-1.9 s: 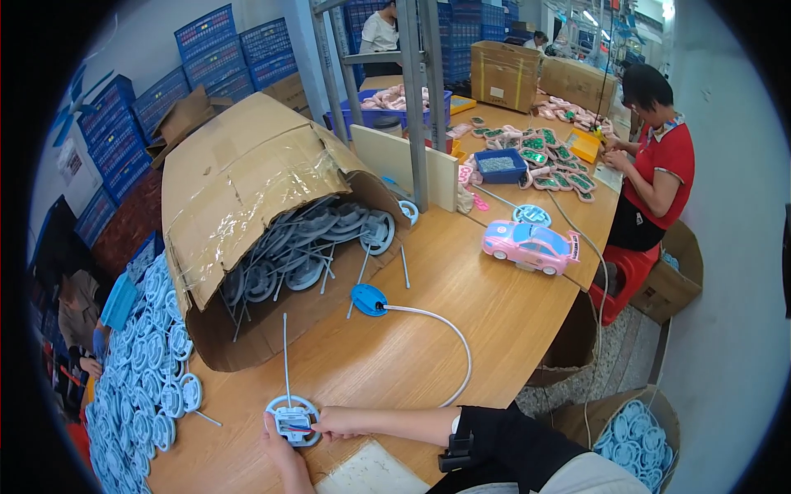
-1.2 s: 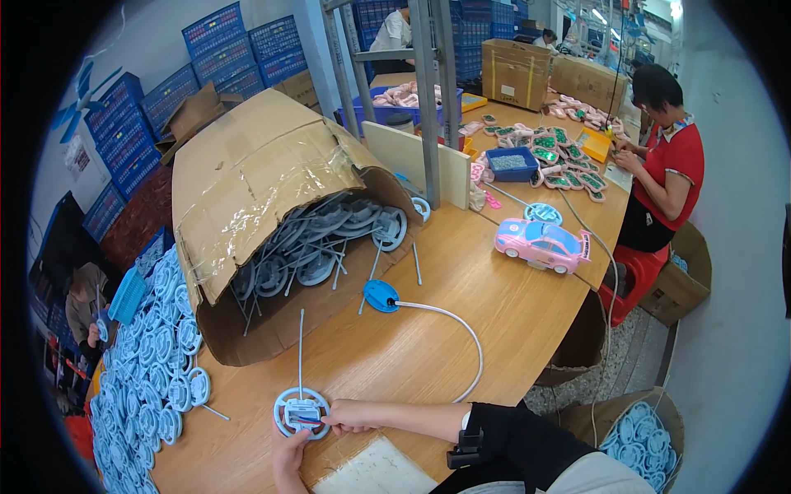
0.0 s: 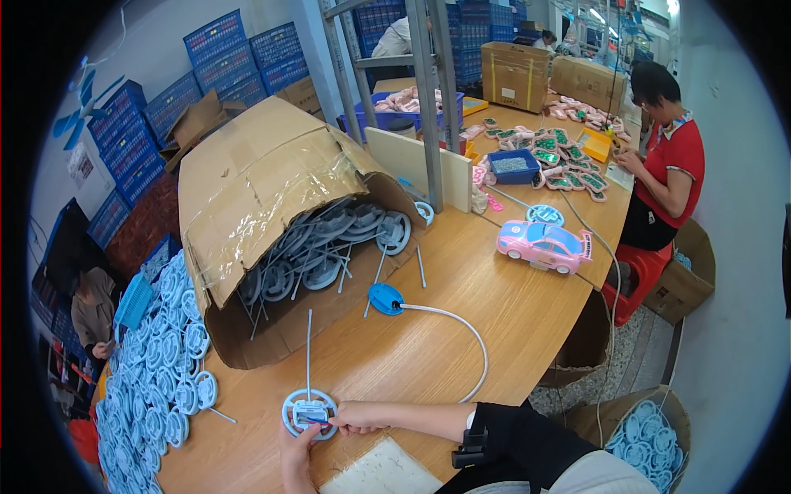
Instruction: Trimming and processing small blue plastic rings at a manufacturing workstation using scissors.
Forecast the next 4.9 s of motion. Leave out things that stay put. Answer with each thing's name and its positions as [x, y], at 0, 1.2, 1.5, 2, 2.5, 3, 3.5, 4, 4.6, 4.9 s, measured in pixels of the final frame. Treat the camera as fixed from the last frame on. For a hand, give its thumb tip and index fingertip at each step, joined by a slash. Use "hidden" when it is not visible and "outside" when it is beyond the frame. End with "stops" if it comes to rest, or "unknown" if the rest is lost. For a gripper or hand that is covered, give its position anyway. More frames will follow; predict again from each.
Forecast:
light blue steering-wheel remote with antenna: [309, 414] [302, 414] [323, 403] stops
test lead with red and blue wires: [326, 421] [318, 423] [350, 414] [344, 411] stops
left hand: [320, 427]/[301, 405] [314, 425]/[301, 408] [331, 416]/[320, 399] [323, 410]/[309, 391] stops
right hand: [329, 419]/[348, 432] [326, 419]/[344, 430] [348, 408]/[363, 415] stops

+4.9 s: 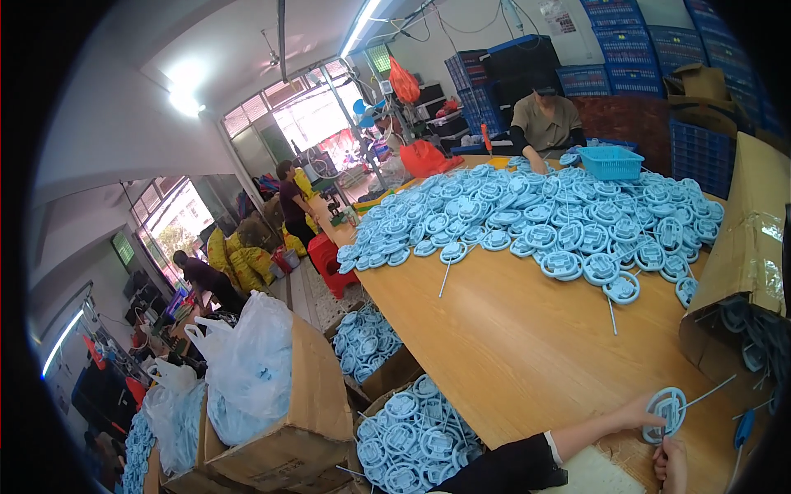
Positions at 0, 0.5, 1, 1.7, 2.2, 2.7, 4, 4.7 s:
light blue steering-wheel remote with antenna: [664, 412] [664, 412] [664, 413] [664, 413] [664, 412] [664, 413] [663, 413] [620, 374]
left hand: [663, 423]/[673, 397] [662, 423]/[671, 396] [662, 423]/[671, 399] [662, 424]/[671, 399] [662, 424]/[669, 398] [661, 423]/[669, 399] [659, 423]/[669, 399] [620, 360]/[619, 359]

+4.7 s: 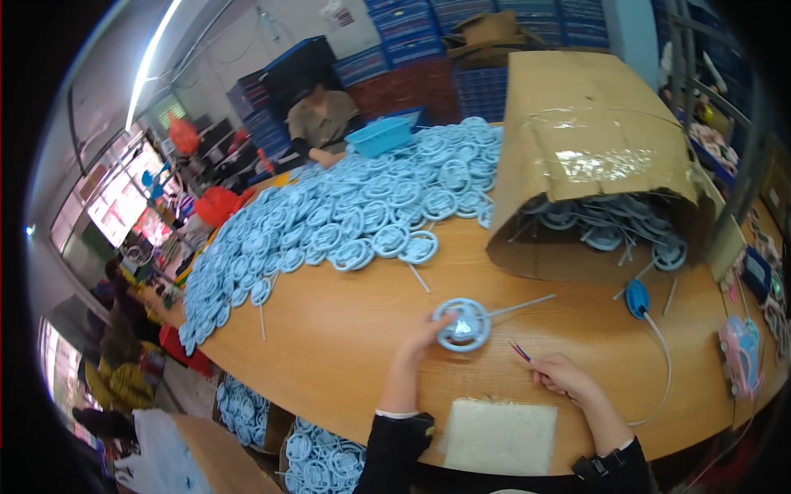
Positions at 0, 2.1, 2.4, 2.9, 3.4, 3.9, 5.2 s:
test lead with red and blue wires: [525, 356] [526, 358] [524, 351] [520, 361] [524, 355] [512, 357] [508, 358]
left hand: [453, 314]/[454, 311] outside/[762, 387] outside/[761, 370] unknown
right hand: [535, 361]/[541, 380] [533, 362]/[542, 380] [530, 356]/[538, 375] [527, 364]/[533, 383] [527, 359]/[532, 376] [520, 364]/[521, 380] [517, 365]/[513, 376]

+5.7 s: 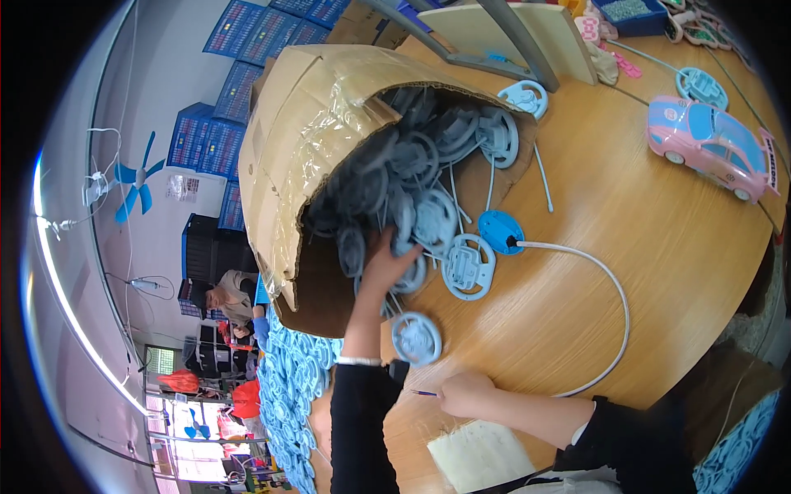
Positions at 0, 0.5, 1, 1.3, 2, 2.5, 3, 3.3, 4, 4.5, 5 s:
test lead with red and blue wires: [431, 394] [432, 395] [437, 396] [441, 398] hidden hidden hidden [444, 386] [447, 390] [418, 412] [425, 387]
light blue steering-wheel remote with antenna: [417, 337] [418, 413] [418, 413] [418, 413] [418, 413] [418, 413] [418, 413] [418, 413] [406, 460] [383, 433] [409, 371]
light blue steering-wheel remote with antenna: [468, 266] [468, 266] [468, 266] [484, 369] [517, 357] stops
light blue steering-wheel remote with antenna: hidden [421, 315] [421, 315] [426, 368] [379, 386] stops
left hand: [418, 247]/[391, 229] [397, 177]/[373, 158] [431, 211]/[406, 177] [445, 254]/[423, 225] [444, 202]/[410, 186] [402, 235]/[365, 228] [423, 271]/[395, 254] [375, 408]/[362, 396] [413, 479]/[394, 445] [349, 448]/[372, 416] [375, 382]/[389, 359]
right hand: [443, 399]/[451, 400] [440, 396]/[457, 399] [443, 397]/[461, 398] [446, 399]/[464, 400] [469, 383]/[482, 382] [467, 377]/[489, 386] [463, 383]/[487, 393] [455, 387]/[478, 393] [455, 391]/[478, 397] [424, 408]/[445, 422] [433, 384]/[453, 402]

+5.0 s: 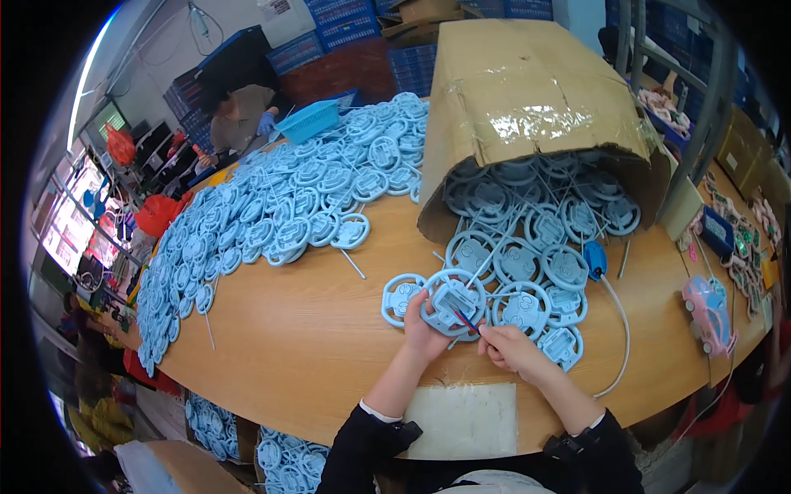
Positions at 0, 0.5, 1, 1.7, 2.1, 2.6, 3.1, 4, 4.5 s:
left hand: [423, 289]/[454, 279] [442, 295]/[462, 287] [440, 295]/[458, 289] [439, 297]/[445, 292] [428, 294]/[441, 294] [430, 293]/[442, 293] [426, 294]/[438, 298] [452, 326]/[450, 301] [456, 327]/[453, 303]
right hand: [485, 326]/[485, 353] [486, 328]/[489, 353] [488, 330]/[491, 354] [485, 331]/[485, 356] [470, 328]/[470, 356] [468, 327]/[468, 354] [467, 327]/[467, 355] [473, 324]/[472, 351] [472, 325]/[474, 352]

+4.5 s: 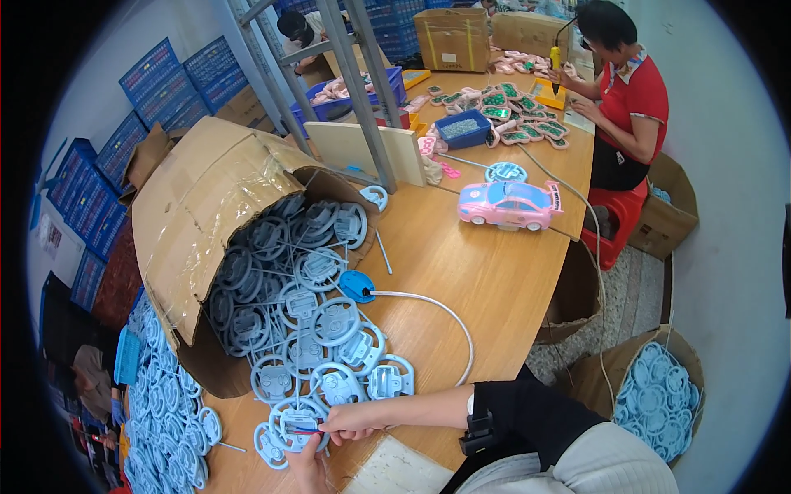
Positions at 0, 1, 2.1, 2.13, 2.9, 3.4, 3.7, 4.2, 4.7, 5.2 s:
left hand: [316, 437]/[299, 422] [315, 437]/[299, 424] [330, 432]/[315, 421] [331, 431]/[316, 420] [315, 436]/[302, 424] [316, 434]/[306, 423] [315, 436]/[306, 426] [323, 433]/[313, 424] [314, 436]/[305, 428] [316, 435]/[306, 424]

